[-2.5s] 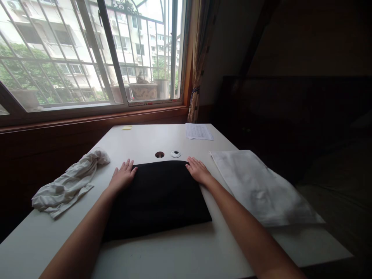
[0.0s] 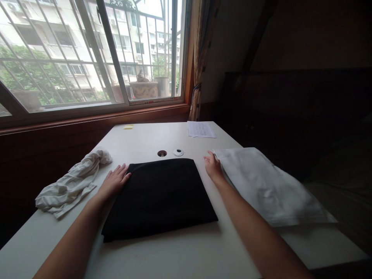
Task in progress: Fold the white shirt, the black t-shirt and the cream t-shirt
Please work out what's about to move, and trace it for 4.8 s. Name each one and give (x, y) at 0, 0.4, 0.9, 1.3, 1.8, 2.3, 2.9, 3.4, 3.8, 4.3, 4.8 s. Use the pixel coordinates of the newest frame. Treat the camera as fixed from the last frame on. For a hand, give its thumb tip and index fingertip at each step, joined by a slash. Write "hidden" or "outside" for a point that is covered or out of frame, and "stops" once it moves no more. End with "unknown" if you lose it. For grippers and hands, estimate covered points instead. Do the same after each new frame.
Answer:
folded black t-shirt: (160, 195) (160, 195) (160, 195) (160, 195) (160, 195) (160, 195) (160, 195) (160, 196) (174, 205) (188, 203) (188, 203)
left hand: (129, 174)/(129, 167) (129, 174)/(128, 167) (130, 174)/(130, 163) (131, 176)/(134, 168) (128, 177)/(133, 170) (128, 177)/(131, 170) (126, 177)/(130, 165) (127, 177)/(128, 165) (139, 183)/(143, 172) (150, 208)/(160, 199) (159, 198)/(163, 178)

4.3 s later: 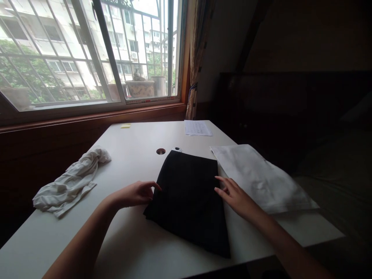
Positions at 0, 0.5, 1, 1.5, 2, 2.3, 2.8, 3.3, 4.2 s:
left hand: (153, 202)/(162, 193) (162, 192)/(164, 174) (155, 197)/(159, 196) (172, 179)/(178, 168) (169, 168)/(167, 158) (164, 167)/(161, 158) (160, 165)/(155, 155) (163, 165)/(155, 157) (159, 162)/(148, 154)
right hand: (218, 187)/(215, 177) (213, 183)/(209, 171) (200, 169)/(194, 162) (184, 176)/(181, 168) (186, 175)/(182, 168) (190, 174)/(185, 168) (205, 168)/(203, 158) (203, 170)/(207, 158) (200, 169)/(205, 158)

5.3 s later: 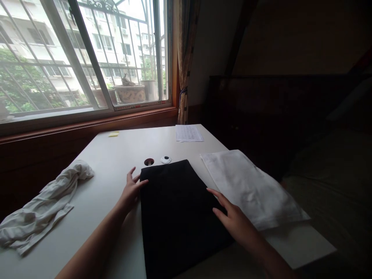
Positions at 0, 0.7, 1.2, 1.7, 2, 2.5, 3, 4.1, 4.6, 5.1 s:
folded black t-shirt: (179, 210) (241, 166) (251, 179) (250, 180) (249, 179) (252, 180) (253, 183) (248, 185) stops
cream t-shirt: (45, 206) (45, 206) (45, 206) (45, 206) (45, 206) (45, 206) (45, 206) (46, 200) (101, 195) (153, 189)
left hand: (149, 178)/(136, 167) (202, 145)/(188, 135) (215, 162)/(199, 154) (223, 171)/(207, 158) (221, 171)/(208, 158) (234, 189)/(223, 166) (226, 205)/(231, 190) (83, 190)/(72, 180) unknown
right hand: (214, 207)/(207, 189) (278, 169)/(278, 154) (282, 188)/(281, 180) (285, 188)/(284, 179) (284, 188)/(284, 179) (286, 189)/(287, 184) (275, 184)/(277, 177) (199, 213)/(186, 205) (178, 213)/(169, 211) (179, 208)/(173, 199)

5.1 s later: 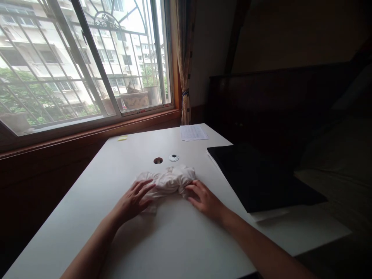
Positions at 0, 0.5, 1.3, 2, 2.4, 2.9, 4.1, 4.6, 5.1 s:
cream t-shirt: (164, 184) (166, 185) (165, 184) (163, 184) (160, 185) (157, 183) (157, 184) (157, 185) (152, 188)
left hand: (148, 197)/(154, 185) (138, 192)/(142, 186) (137, 191)/(138, 191) (134, 191)/(136, 190) (132, 188)/(132, 188) (128, 185)/(127, 180) (132, 187)/(132, 179) (129, 183)/(130, 177) unknown
right hand: (191, 198)/(185, 190) (193, 192)/(193, 182) (193, 192)/(193, 181) (193, 189)/(192, 178) (196, 184)/(194, 173) (191, 191)/(187, 187) (190, 188)/(189, 174) (194, 188)/(190, 187) (212, 175)/(212, 173)

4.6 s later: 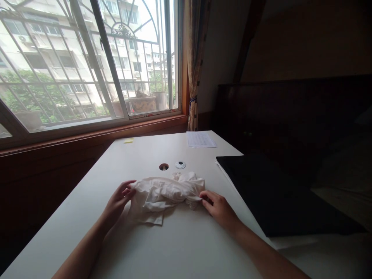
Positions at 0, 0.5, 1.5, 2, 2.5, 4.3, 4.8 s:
cream t-shirt: (166, 196) (162, 200) (169, 226) (171, 200) (162, 206) (164, 213) (161, 218)
right hand: (203, 201)/(199, 199) (226, 189)/(226, 186) (208, 196)/(212, 183) (222, 187)/(225, 181) (221, 188)/(226, 180) (250, 190)/(252, 187) (202, 217)/(196, 197)

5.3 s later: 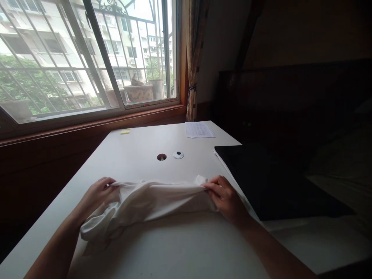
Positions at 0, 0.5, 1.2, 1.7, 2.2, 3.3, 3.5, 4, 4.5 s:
cream t-shirt: (156, 204) (156, 198) (174, 199) (173, 201) (147, 221) (154, 225) (156, 218) (160, 210) (162, 227)
left hand: (117, 184)/(116, 186) (89, 175)/(88, 173) (132, 190)/(133, 184) (127, 200)/(124, 204) (105, 185)/(110, 185) (196, 189)/(191, 189) (182, 170)/(179, 170) (165, 156)/(163, 155) (184, 204)/(189, 202)
right hand: (209, 189)/(201, 186) (225, 181)/(218, 176) (227, 179)/(224, 175) (208, 191)/(204, 191) (208, 188)/(207, 187) (205, 194)/(206, 180) (204, 194)/(204, 192) (223, 182)/(222, 181) (216, 201)/(211, 186)

